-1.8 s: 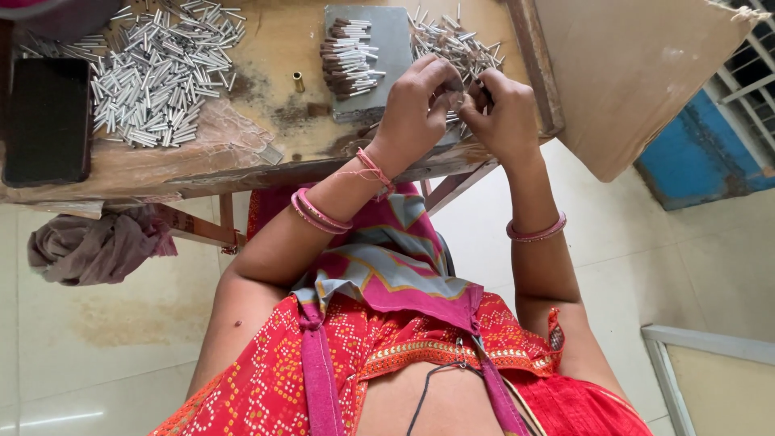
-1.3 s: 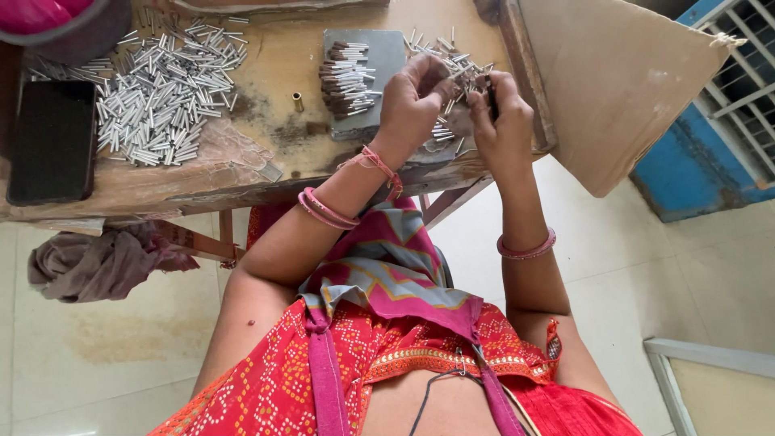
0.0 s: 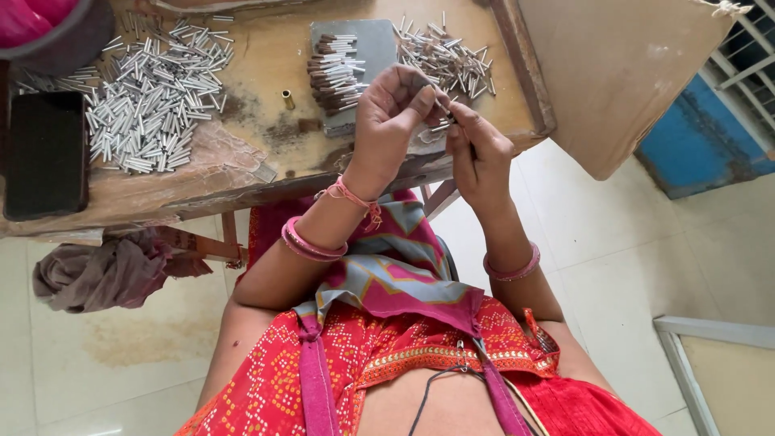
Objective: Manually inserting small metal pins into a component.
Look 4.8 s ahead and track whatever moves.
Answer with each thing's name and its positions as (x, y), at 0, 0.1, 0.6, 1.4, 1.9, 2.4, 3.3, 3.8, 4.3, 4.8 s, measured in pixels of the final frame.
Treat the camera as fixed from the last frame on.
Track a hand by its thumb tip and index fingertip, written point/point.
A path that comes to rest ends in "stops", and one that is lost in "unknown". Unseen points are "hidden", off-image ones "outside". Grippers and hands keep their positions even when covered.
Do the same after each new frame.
thin black hand tool with metal tip: (466, 143) (466, 149) (453, 157) (473, 185) (469, 200) (479, 160) (471, 99) (476, 83) (457, 125) (477, 157)
silver pin with brown bristles: (441, 105) (439, 111) (428, 134) (450, 169) (448, 182) (423, 159) hidden hidden hidden hidden
silver pin with brown bristles: hidden hidden hidden hidden hidden hidden (439, 87) (447, 97) (429, 97) (450, 141)
left hand: (429, 90)/(427, 88) (429, 96)/(425, 94) (419, 118)/(416, 112) (447, 170)/(447, 157) (443, 177)/(437, 172) (414, 159)/(412, 150) (438, 73)/(436, 76) (442, 83)/(442, 91) (425, 84)/(423, 86) (446, 134)/(441, 134)
right hand: (457, 123)/(451, 105) (456, 129)/(448, 104) (449, 151)/(439, 134) (455, 171)/(460, 170) (448, 183)/(454, 183) (459, 148)/(460, 148) (453, 87)/(462, 88) (481, 74)/(471, 63) (440, 107)/(438, 78) (453, 141)/(456, 142)

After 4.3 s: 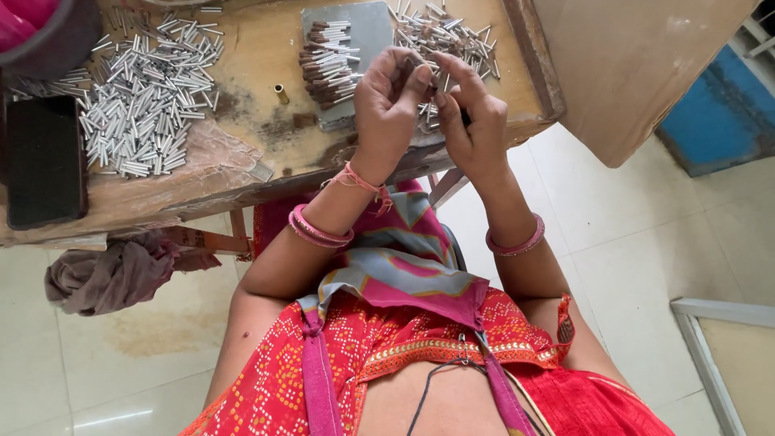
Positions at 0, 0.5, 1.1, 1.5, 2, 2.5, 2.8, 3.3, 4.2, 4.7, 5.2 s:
thin black hand tool with metal tip: (460, 110) (482, 144) (481, 153) (486, 154) (459, 90) (485, 91) (491, 89) (510, 85) (459, 156) (484, 165) (494, 131)
silver pin with brown bristles: (430, 81) (453, 128) (454, 137) (455, 138) (325, 56) hidden hidden hidden hidden hidden hidden
silver pin with brown bristles: hidden hidden hidden hidden hidden hidden hidden (470, 124) (441, 135) (455, 145) (448, 139)
left hand: (426, 67)/(423, 69) (448, 120)/(444, 121) (451, 136)/(448, 123) (453, 137)/(450, 128) (335, 50)/(330, 44) (406, 84)/(411, 77) (456, 105)/(464, 88) (461, 123)/(460, 126) (433, 126)/(431, 119) (445, 139)/(447, 130) (441, 141)/(441, 125)
right hand: (442, 92)/(439, 60) (456, 128)/(460, 128) (459, 139)/(459, 142) (464, 143)/(464, 145) (459, 87)/(455, 74) (468, 95)/(475, 89) (474, 89)/(466, 92) (511, 92)/(492, 71) (453, 149)/(446, 124) (459, 153)/(468, 151) (476, 127)/(472, 131)

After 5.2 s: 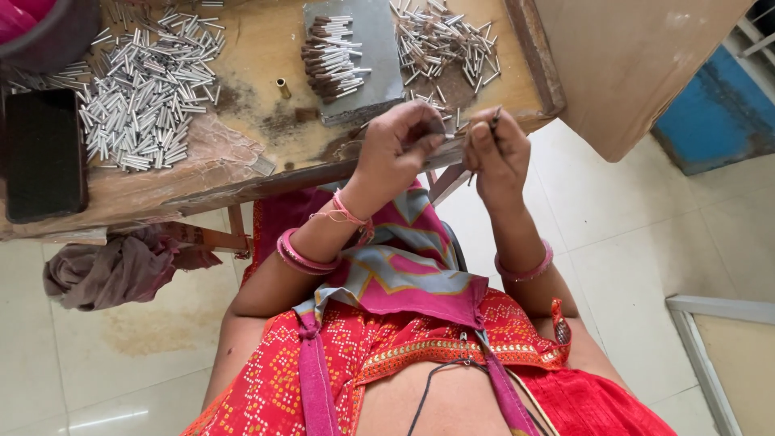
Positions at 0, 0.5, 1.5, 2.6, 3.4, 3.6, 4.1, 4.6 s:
thin black hand tool with metal tip: (492, 130) (454, 89) (460, 105) (467, 164) (455, 177) (452, 179) (445, 113) (449, 82)
silver pin with brown bristles: (446, 137) (331, 52) hidden hidden hidden hidden hidden hidden
silver pin with brown bristles: hidden hidden (435, 79) (438, 144) (426, 155) (421, 158) (342, 70) hidden
left hand: (438, 139)/(438, 124) (335, 55)/(334, 45) (421, 64)/(423, 66) (428, 141)/(429, 132) (423, 153)/(416, 149) (419, 148)/(411, 148) (342, 69)/(339, 61) (400, 81)/(408, 64)
right hand: (474, 126)/(470, 130) (444, 83)/(455, 80) (460, 93)/(453, 76) (442, 150)/(452, 150) (429, 161)/(433, 159) (430, 164)/(432, 162) (434, 108)/(441, 99) (431, 78)/(442, 72)

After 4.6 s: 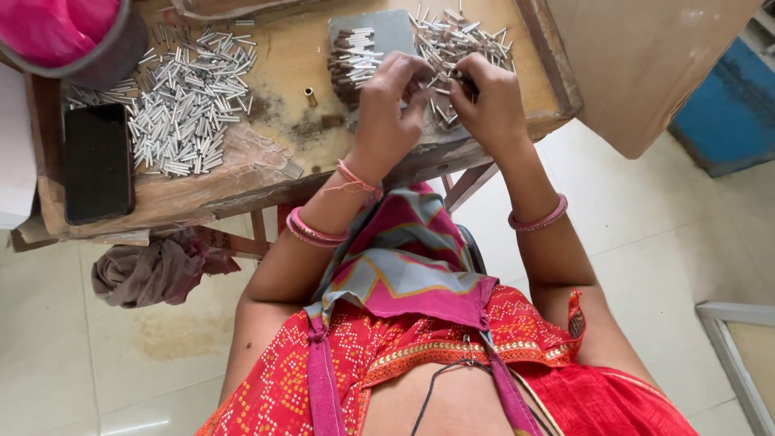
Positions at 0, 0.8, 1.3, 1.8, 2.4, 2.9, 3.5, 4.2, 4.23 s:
thin black hand tool with metal tip: (466, 85) (489, 29) (458, 121) (472, 158) (463, 172) (515, 116) (498, 134) (481, 115) (473, 122)
silver pin with brown bristles: (432, 85) (454, 89) (434, 100) (441, 130) (440, 159) (424, 121) hidden hidden hidden
silver pin with brown bristles: hidden hidden hidden hidden hidden hidden (466, 130) (453, 141) (447, 132)
left hand: (421, 85)/(429, 68) (445, 77)/(446, 84) (421, 82)/(421, 82) (430, 115)/(427, 109) (430, 148)/(430, 143) (412, 125)/(416, 115) (456, 142)/(456, 131) (444, 133)/(446, 134) (437, 126)/(440, 127)
right hand: (450, 82)/(460, 76) (490, 37)/(478, 29) (448, 109)/(442, 88) (453, 141)/(447, 127) (447, 162)/(457, 159) (506, 102)/(510, 109) (481, 134)/(483, 133) (485, 112)/(477, 95) (478, 116)/(470, 99)

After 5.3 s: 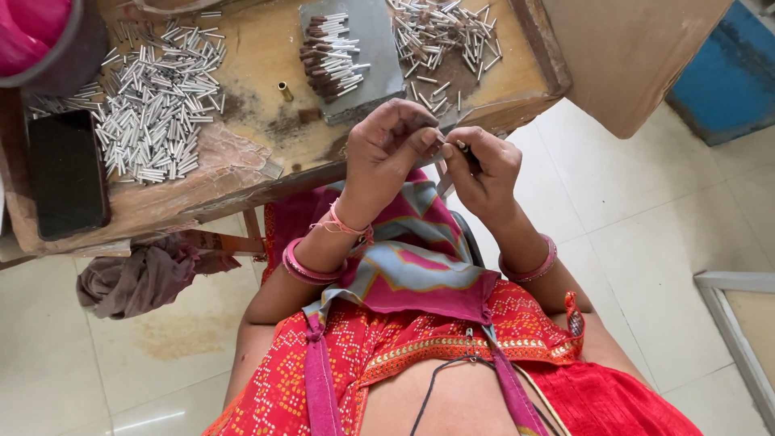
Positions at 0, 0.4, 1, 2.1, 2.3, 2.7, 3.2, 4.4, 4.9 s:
thin black hand tool with metal tip: (470, 157) (464, 159) (472, 167) (460, 59) (463, 39) outside (430, 63) (484, 127) (480, 138)
silver pin with brown bristles: hidden hidden hidden (432, 45) (425, 41) (453, 58) (409, 43) (449, 115) (450, 121)
left hand: (432, 133)/(429, 125) (422, 125)/(421, 126) (430, 136)/(429, 132) (431, 54)/(426, 44) (419, 29)/(415, 32) (451, 64)/(450, 70) (395, 27)/(395, 32) (443, 117)/(447, 105) (439, 110)/(438, 105)
right hand: (446, 143)/(450, 140) (444, 145)/(445, 146) (445, 157)/(449, 156) (437, 59)/(445, 46) (447, 37)/(456, 26) outside (435, 63)/(425, 42) (453, 118)/(461, 118) (458, 125)/(467, 122)

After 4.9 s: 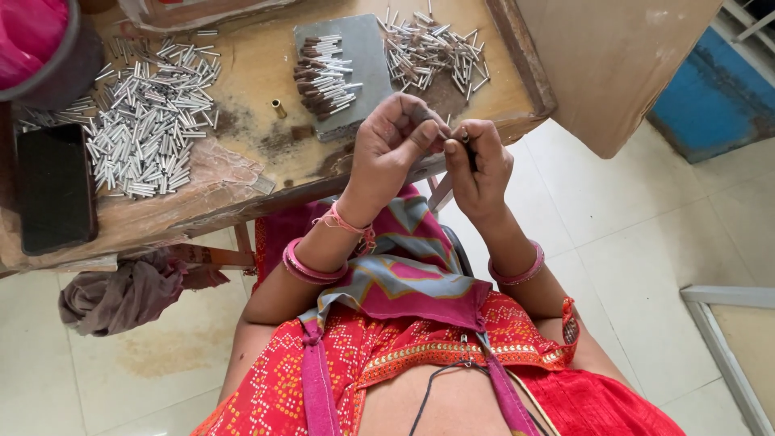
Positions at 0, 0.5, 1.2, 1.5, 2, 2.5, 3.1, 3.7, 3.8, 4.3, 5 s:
thin black hand tool with metal tip: (470, 151) (472, 173) (477, 184) (465, 175) (423, 99) (448, 122) (424, 129) (430, 143) (425, 141) (458, 150) (456, 153)
silver pin with brown bristles: (442, 134) (440, 147) (449, 167) (436, 166) (308, 60) hidden hidden hidden hidden hidden hidden
silver pin with brown bristles: hidden hidden hidden hidden hidden (419, 112) (406, 115) (410, 127) (412, 131) (418, 126) (429, 139)
left hand: (431, 124)/(430, 120) (432, 138)/(432, 138) (446, 159)/(441, 150) (431, 165)/(426, 152) (314, 69)/(308, 57) (416, 109)/(413, 108) (398, 107)/(397, 104) (400, 118)/(400, 116) (405, 123)/(405, 118) (406, 127)/(406, 118) (418, 140)/(414, 127)
right hand: (450, 139)/(458, 136) (447, 164)/(454, 159) (455, 167)/(457, 168) (444, 160)/(447, 158) (422, 99)/(425, 92) (426, 119)/(432, 110) (427, 122)/(414, 105) (431, 138)/(420, 111) (429, 137)/(419, 107) (436, 139)/(430, 124) (431, 142)/(438, 138)

